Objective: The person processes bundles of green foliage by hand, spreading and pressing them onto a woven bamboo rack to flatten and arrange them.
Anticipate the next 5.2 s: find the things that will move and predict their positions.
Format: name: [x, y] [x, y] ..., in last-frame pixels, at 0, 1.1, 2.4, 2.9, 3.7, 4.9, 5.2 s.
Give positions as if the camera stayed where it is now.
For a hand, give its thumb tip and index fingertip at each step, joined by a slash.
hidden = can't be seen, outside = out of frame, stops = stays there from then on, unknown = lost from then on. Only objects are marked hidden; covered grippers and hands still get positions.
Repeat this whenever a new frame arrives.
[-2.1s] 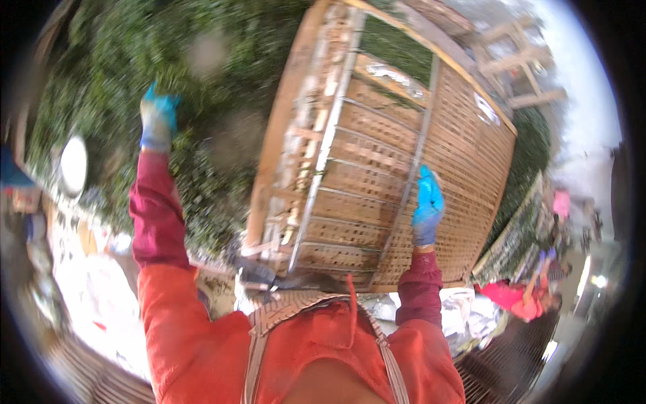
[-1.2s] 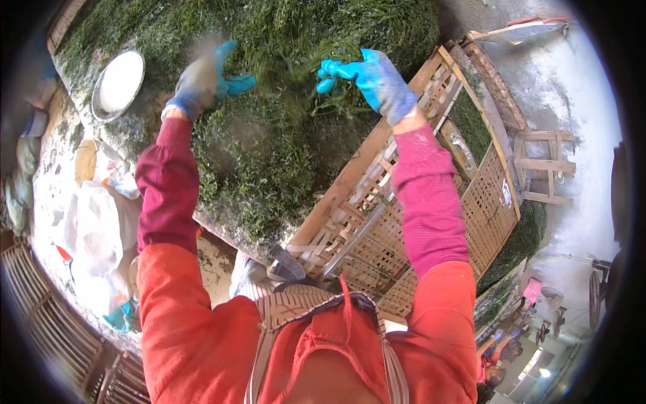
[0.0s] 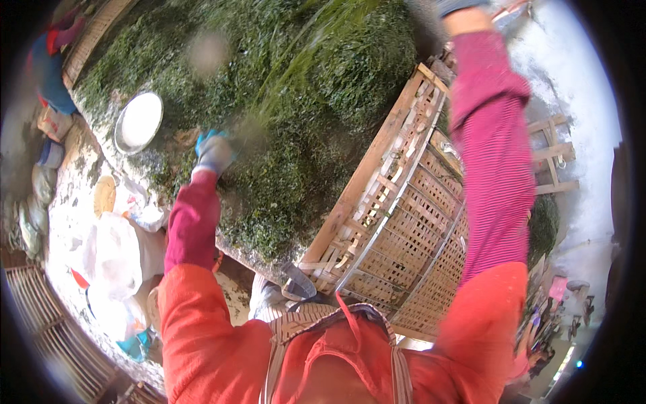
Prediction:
bundle of green seaweed strands: [303, 56] [419, 154] [427, 157] [434, 163] [432, 168] [440, 178] [444, 185]
left hand: [234, 141]/[227, 143] [404, 121]/[405, 121] [234, 217]/[225, 206] [245, 139]/[241, 116] [420, 176]/[425, 158] [396, 145]/[415, 125] [434, 163]/[432, 162]
right hand: outside [443, 184]/[442, 186] [444, 187]/[447, 172] [448, 192]/[451, 179] [444, 196]/[448, 185] [421, 167]/[424, 154] [413, 170]/[414, 162]

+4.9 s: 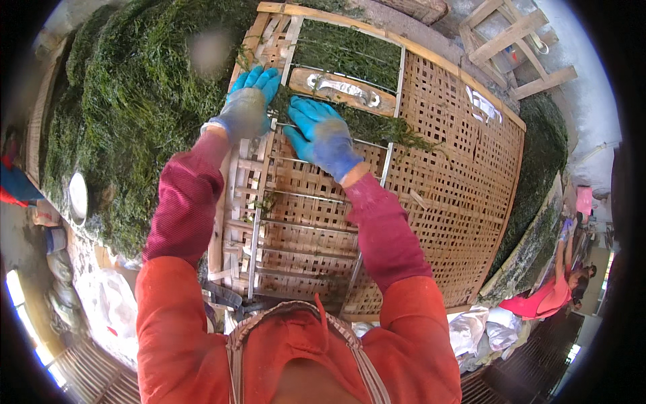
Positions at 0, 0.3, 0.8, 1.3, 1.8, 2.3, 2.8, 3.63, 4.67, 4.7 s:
bundle of green seaweed strands: [348, 121] [357, 128] [361, 127] [385, 132] [356, 121] [332, 112] [332, 112] [343, 122] [335, 118] [332, 119]
left hand: [262, 111]/[278, 76] [319, 108]/[318, 109] [283, 140]/[283, 103] [358, 115]/[356, 122] [332, 127]/[333, 101] [202, 231]/[189, 215] [146, 236]/[144, 231] [338, 145]/[339, 117] [351, 147]/[354, 124] [351, 150]/[357, 125]
right hand: [291, 125]/[290, 107] [293, 131]/[291, 120] [295, 128]/[292, 106] [322, 137]/[321, 117] [367, 130]/[368, 116] [368, 135]/[369, 120] [368, 137]/[368, 122] [370, 151]/[369, 135] [377, 145]/[376, 126] [374, 152]/[374, 134]

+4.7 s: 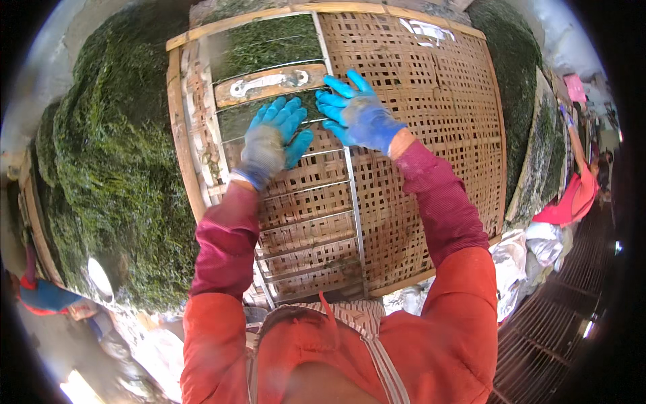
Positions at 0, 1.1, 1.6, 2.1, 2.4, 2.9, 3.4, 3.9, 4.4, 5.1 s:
wooden press block with metal handle: [271, 85] [271, 85] [271, 85] [271, 85] [287, 76] [277, 110] stops
bundle of green seaweed strands: [283, 109] [261, 108] [261, 108] [261, 108] [261, 108] hidden hidden hidden hidden hidden
bundle of green seaweed strands: hidden hidden hidden hidden hidden hidden hidden [108, 193] [102, 187] [56, 237]
left hand: [306, 132]/[302, 106] [245, 144]/[226, 114] [227, 146]/[203, 125] [239, 89]/[233, 67] [232, 70]/[238, 51] [231, 81]/[224, 59] [158, 178]/[151, 170] [111, 203]/[107, 186] [80, 207]/[71, 188] [196, 188]/[182, 161]
right hand: [332, 124]/[324, 106] [300, 94]/[307, 58] [255, 124]/[236, 86] [306, 126]/[314, 120] [324, 81]/[329, 83] [260, 82]/[259, 57] [303, 130]/[310, 108] [301, 181]/[300, 153] [123, 219]/[109, 173] unknown

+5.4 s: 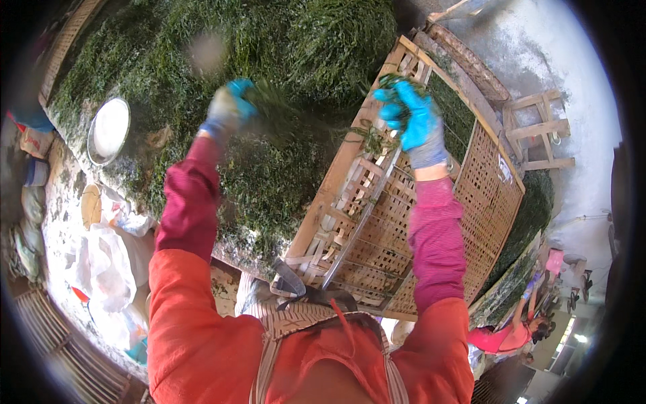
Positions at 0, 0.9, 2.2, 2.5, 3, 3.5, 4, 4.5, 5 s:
bundle of green seaweed strands: [323, 113] [263, 80] [341, 177] [381, 194] [416, 175] [406, 157] [403, 153] [409, 161] [417, 170]
left hand: [249, 105]/[254, 88] [194, 99]/[179, 89] [311, 155]/[352, 156] [377, 167]/[387, 148] [406, 154]/[412, 119] [388, 173]/[396, 160] [213, 202]/[204, 195] [180, 156]/[186, 123] [377, 141]/[394, 129]
right hand: [402, 85]/[389, 83] [293, 45]/[293, 52] [326, 212]/[314, 181] [388, 202]/[376, 190] [422, 182]/[427, 183] [423, 191]/[426, 175] [425, 186]/[425, 171] [425, 189]/[426, 175] [442, 203]/[446, 194]

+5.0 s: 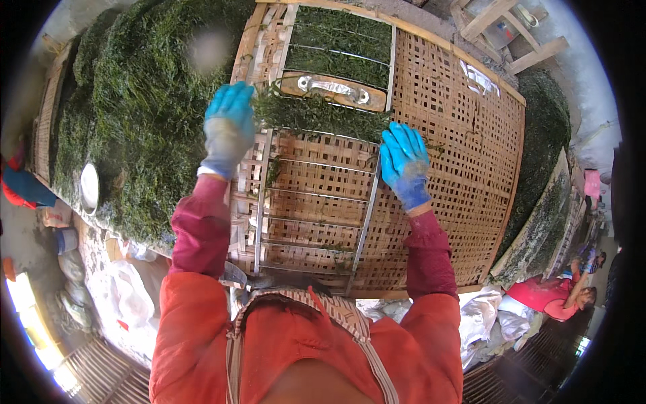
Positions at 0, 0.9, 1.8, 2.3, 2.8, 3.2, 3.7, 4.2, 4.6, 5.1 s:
bundle of green seaweed strands: [323, 117] [338, 121] [345, 121] [340, 124] [330, 116] [316, 117] [316, 117] [350, 118] [339, 121] [313, 117]
left hand: [252, 110]/[263, 88] [262, 128]/[265, 83] [243, 125]/[247, 105] [199, 112]/[183, 107] [346, 145]/[349, 120] [204, 216]/[188, 207] [126, 209]/[117, 198] [323, 119]/[324, 97] [328, 133]/[336, 108] [372, 157]/[371, 132]
right hand: [380, 145]/[380, 131] [295, 129]/[289, 112] [292, 128]/[287, 113] [311, 105]/[314, 82] [355, 135]/[352, 116] [356, 133]/[354, 115] [357, 133]/[354, 117] [387, 138]/[401, 121] [368, 144]/[369, 131] [384, 131]/[390, 111]

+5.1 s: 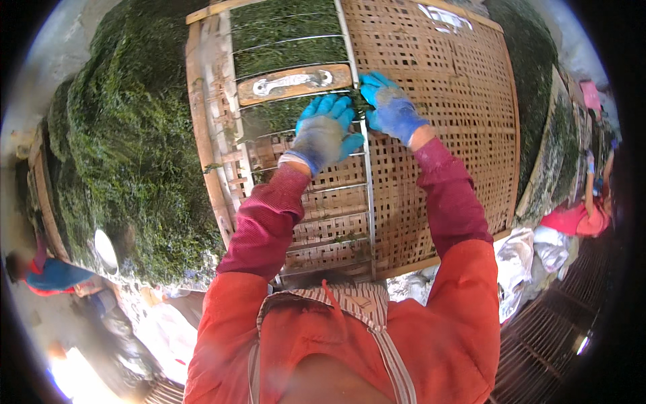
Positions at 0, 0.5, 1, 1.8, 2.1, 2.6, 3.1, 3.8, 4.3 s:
wooden press block with metal handle: [295, 84] [295, 84] [295, 84] [295, 84] [295, 84] [295, 84] [295, 84] [281, 108] hidden
bundle of green seaweed strands: [288, 113] [308, 108] [301, 111] [303, 110] [303, 110] [303, 110] [303, 110] hidden hidden
left hand: [359, 135]/[350, 109] [309, 139]/[309, 117] [304, 129]/[270, 103] [298, 140]/[285, 114] [293, 139]/[277, 109] [281, 140]/[269, 110] [283, 107]/[271, 79] [308, 115]/[301, 91] [149, 170]/[138, 152]
right hand: [364, 103]/[364, 81] [353, 118]/[350, 101] [324, 124]/[314, 106] [329, 110]/[327, 87] [313, 114]/[332, 86] [326, 120]/[331, 68] [344, 122]/[350, 112] [295, 79]/[295, 58] [308, 67]/[306, 56]

